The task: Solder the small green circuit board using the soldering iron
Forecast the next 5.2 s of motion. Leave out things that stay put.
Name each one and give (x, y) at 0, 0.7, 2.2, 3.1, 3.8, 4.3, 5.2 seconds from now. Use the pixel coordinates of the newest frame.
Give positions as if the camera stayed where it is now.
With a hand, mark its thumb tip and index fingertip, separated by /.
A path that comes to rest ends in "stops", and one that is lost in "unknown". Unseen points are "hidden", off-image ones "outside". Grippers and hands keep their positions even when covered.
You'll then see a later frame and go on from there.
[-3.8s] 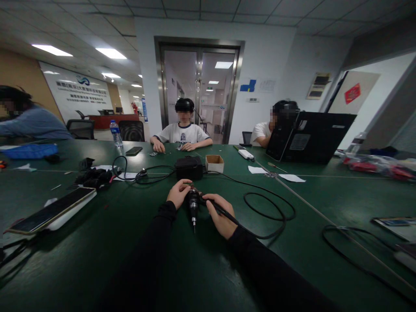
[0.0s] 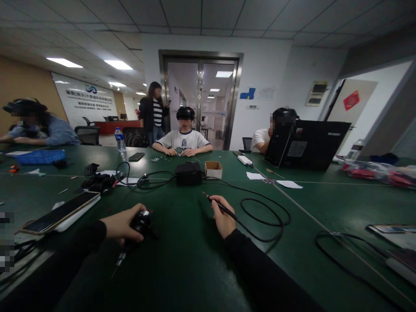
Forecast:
black corded soldering iron: (220, 205) (221, 205) (215, 210) stops
black electric screwdriver: (134, 237) (196, 208) stops
left hand: (143, 236)/(146, 214) (204, 211)/(196, 197) (191, 192)/(192, 189) stops
right hand: (214, 201)/(210, 199) (216, 200)/(211, 197) (209, 207)/(204, 203) (205, 207)/(199, 203) (208, 206)/(203, 202) stops

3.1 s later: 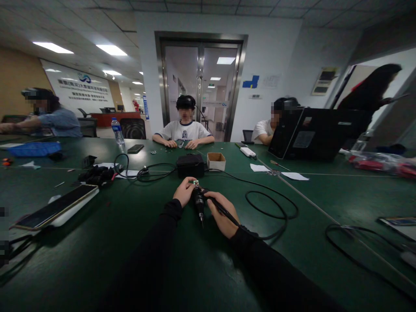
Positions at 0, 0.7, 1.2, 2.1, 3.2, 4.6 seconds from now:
black corded soldering iron: (218, 205) (220, 204) (220, 205) (221, 205) (222, 204) (226, 200)
right hand: (210, 200)/(204, 196) (213, 199)/(207, 196) (212, 200)/(206, 197) (213, 199)/(208, 197) (213, 199)/(209, 197) (219, 194)/(215, 192)

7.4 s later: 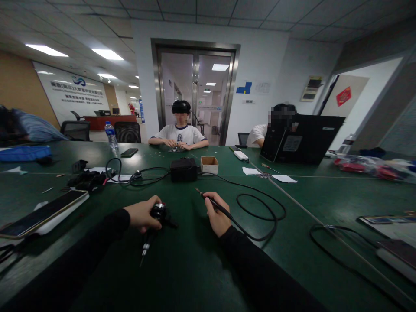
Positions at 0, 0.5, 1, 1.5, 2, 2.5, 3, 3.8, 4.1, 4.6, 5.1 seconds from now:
black electric screwdriver: (153, 227) (192, 206) stops
left hand: (160, 226)/(161, 207) (199, 206)/(192, 193) (187, 182)/(188, 188) (188, 186)/(190, 187) (188, 187)/(189, 184) stops

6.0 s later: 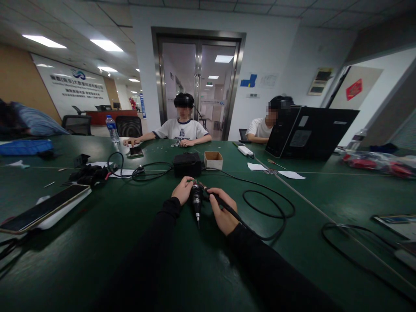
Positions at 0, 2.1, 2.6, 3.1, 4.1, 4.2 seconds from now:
black electric screwdriver: (197, 200) (58, 241) (67, 240) (77, 239) (196, 203) (197, 203)
left hand: (192, 182)/(193, 181) (72, 232)/(79, 215) unknown

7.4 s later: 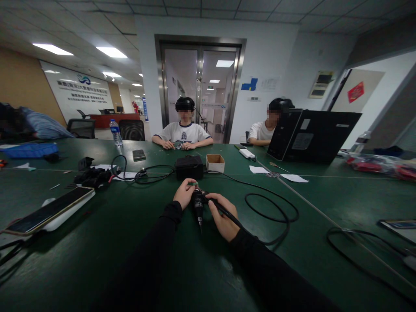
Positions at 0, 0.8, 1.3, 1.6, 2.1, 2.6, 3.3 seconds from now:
left hand: (195, 187)/(196, 183) (195, 187)/(195, 183) (195, 187)/(196, 182) (195, 187)/(196, 183) (195, 187)/(195, 183) (194, 186)/(195, 188) (206, 204)/(199, 193)
right hand: (211, 202)/(206, 198) (212, 201)/(208, 197) (212, 202)/(207, 199) (212, 201)/(206, 199) (213, 201)/(207, 198) (216, 198)/(211, 195) (218, 197)/(213, 194)

